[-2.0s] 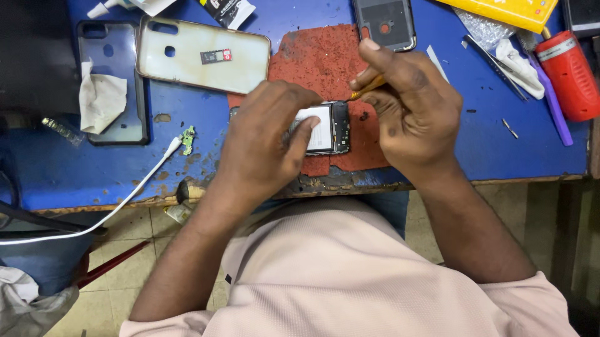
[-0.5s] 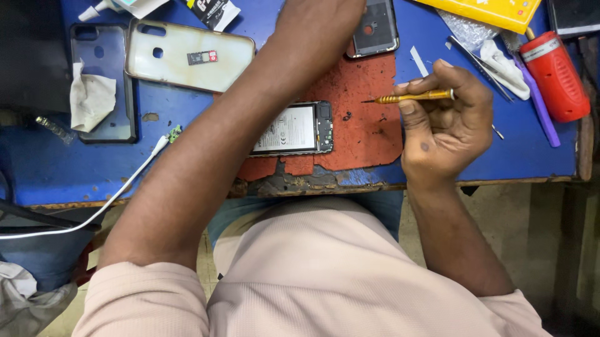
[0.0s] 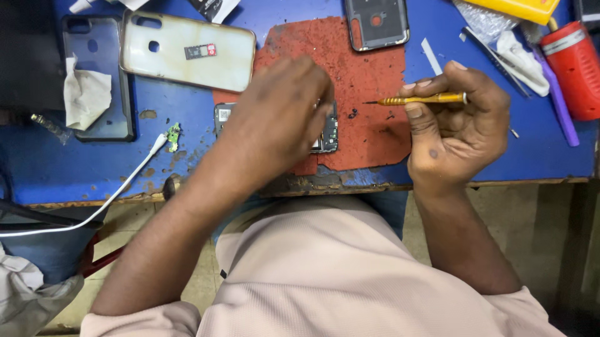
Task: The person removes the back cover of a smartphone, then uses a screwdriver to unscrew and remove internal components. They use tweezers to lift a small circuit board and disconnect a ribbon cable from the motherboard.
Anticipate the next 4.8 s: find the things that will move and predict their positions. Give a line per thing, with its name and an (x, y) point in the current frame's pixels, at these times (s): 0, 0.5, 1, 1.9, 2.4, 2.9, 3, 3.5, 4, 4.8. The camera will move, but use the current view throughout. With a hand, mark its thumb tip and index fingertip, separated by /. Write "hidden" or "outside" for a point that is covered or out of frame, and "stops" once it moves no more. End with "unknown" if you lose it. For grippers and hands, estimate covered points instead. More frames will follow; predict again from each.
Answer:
gold precision screwdriver: (417, 100) (412, 102) (410, 102) (408, 103) (381, 141) (363, 146) (362, 148) (316, 142) (316, 141) (344, 134)
left hand: (325, 111)/(322, 97) (327, 134)/(327, 119) (328, 131)/(325, 117) (329, 132)/(327, 119) (318, 158)/(318, 110) (317, 156)/(313, 101) (317, 157)/(311, 101) (316, 156)/(309, 100) (315, 158)/(309, 101) (322, 159)/(311, 113)
right hand: (408, 97)/(452, 76) (403, 100)/(445, 77) (402, 101)/(444, 75) (401, 102)/(443, 76) (376, 145)/(403, 124) (355, 151)/(375, 126) (354, 152)/(375, 129) (331, 152)/(309, 143) (336, 138)/(312, 125) (340, 130)/(340, 105)

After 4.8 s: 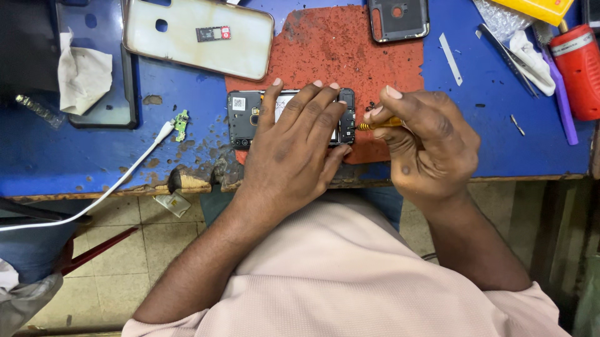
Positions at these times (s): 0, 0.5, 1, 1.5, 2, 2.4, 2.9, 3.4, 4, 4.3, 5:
gold precision screwdriver: (382, 124) (381, 124) (360, 120) (382, 119) (382, 113) (365, 113) (364, 117) (380, 116) hidden hidden (386, 106)
left hand: (344, 150)/(338, 102) (344, 149)/(339, 101) (343, 147)/(341, 99) (342, 148)/(339, 100) (343, 149)/(339, 99) (344, 147)/(338, 98) (345, 150)/(338, 99) (341, 138)/(335, 106) (337, 137)/(331, 111) stops
right hand: (373, 120)/(387, 93) (373, 120)/(386, 95) (366, 128)/(367, 111) (380, 116)/(390, 88) (371, 110)/(384, 82) (377, 109)/(373, 87) (366, 114)/(371, 89) (371, 114)/(386, 88) (360, 111)/(368, 94) (364, 106)/(361, 84) (374, 108)/(394, 75)

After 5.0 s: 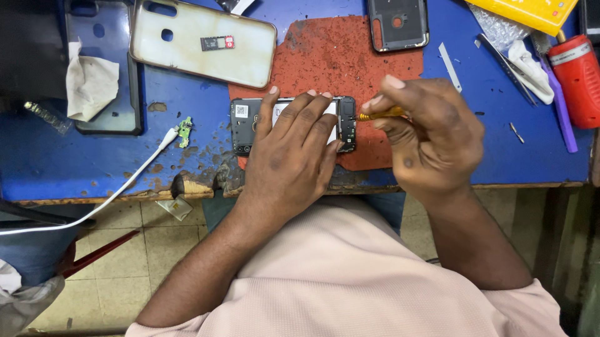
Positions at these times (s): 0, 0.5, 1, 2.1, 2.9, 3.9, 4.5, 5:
gold precision screwdriver: (384, 114) (407, 139) (374, 181) (351, 172) (352, 171) (391, 166) (392, 164) (396, 172)
left hand: (335, 145)/(331, 116) (333, 148)/(339, 109) (332, 149)/(338, 113) (339, 155)/(353, 104) (320, 162)/(338, 130) (361, 200)/(373, 179) (369, 195)/(374, 180) unknown
right hand: (373, 116)/(391, 85) (404, 137)/(437, 124) (368, 204)/(387, 210) (348, 202)/(355, 206) (344, 200)/(345, 198) (390, 172)/(387, 162) stops

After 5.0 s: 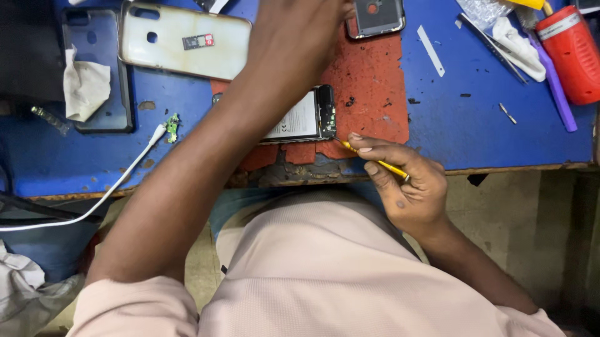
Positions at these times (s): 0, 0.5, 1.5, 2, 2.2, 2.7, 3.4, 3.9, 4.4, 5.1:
gold precision screwdriver: (373, 159) (373, 158) (387, 145) (378, 132) (377, 133) (383, 140) (384, 141) (382, 140) (379, 141) (369, 134)
right hand: (367, 161)/(364, 152) (365, 163)/(364, 153) (386, 150)/(405, 145) (376, 135)/(392, 130) (375, 134)/(391, 130) (380, 140)/(401, 135) (383, 141)/(406, 138) (379, 141)/(401, 138) (376, 142)/(398, 139) (362, 139)/(392, 115)

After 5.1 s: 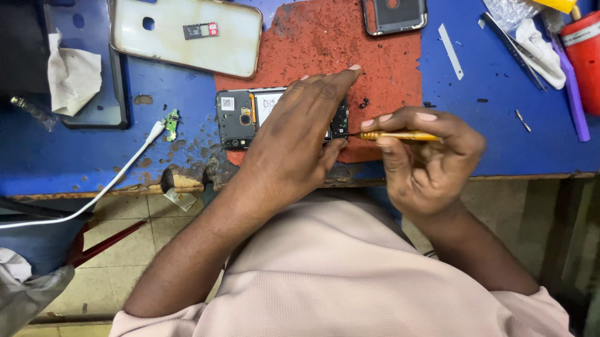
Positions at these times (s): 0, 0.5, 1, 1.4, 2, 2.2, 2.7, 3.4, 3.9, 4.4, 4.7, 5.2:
gold precision screwdriver: (396, 136) hidden hidden hidden hidden hidden (385, 104) (384, 105) (385, 104) (387, 103) (388, 104) (426, 108)
small black plastic board cover: (340, 118) (340, 118) (340, 118) (340, 118) (340, 118) (340, 118) (340, 118) (340, 118) (335, 124) (330, 121) stops
left hand: (345, 145)/(354, 68) (342, 146)/(342, 67) (336, 145)/(332, 62) (337, 142)/(333, 62) (333, 145)/(335, 62) (332, 146)/(337, 64) (339, 150)/(342, 62) (341, 149)/(349, 64) (335, 148)/(351, 66) (328, 150)/(347, 74) (320, 150)/(339, 77) (318, 148)/(338, 76)
right hand: (386, 140)/(423, 118) (330, 153)/(328, 132) (337, 142)/(295, 136) (328, 148)/(304, 124) (338, 133)/(303, 130) (336, 135)/(319, 120) (384, 99)/(405, 67) (382, 99)/(401, 72) (385, 102)/(405, 72) (389, 102)/(408, 72) (389, 103)/(410, 73) (419, 111)/(445, 81)

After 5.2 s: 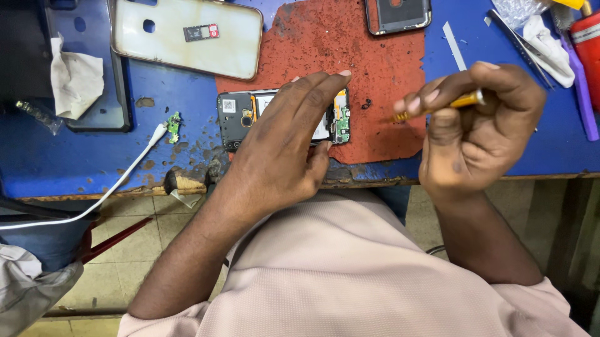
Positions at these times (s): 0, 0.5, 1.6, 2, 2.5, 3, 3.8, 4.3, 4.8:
gold precision screwdriver: (434, 107) hidden (348, 124) (335, 124) (344, 132) (354, 141) (343, 143) (358, 141) (450, 99)
left hand: (322, 146)/(343, 73) (321, 145)/(340, 69) (309, 140)/(327, 67) (305, 147)/(323, 66) (317, 144)/(331, 68) (317, 144)/(330, 66) (315, 143)/(326, 67) (316, 142)/(326, 61) (317, 140)/(333, 63)
right hand: (426, 109)/(454, 78) (347, 149)/(346, 130) (351, 142)/(347, 133) (338, 138)/(332, 130) (368, 106)/(352, 102) (338, 130)/(343, 115) (331, 130)/(337, 117) (345, 124)/(358, 114) (440, 98)/(445, 85)

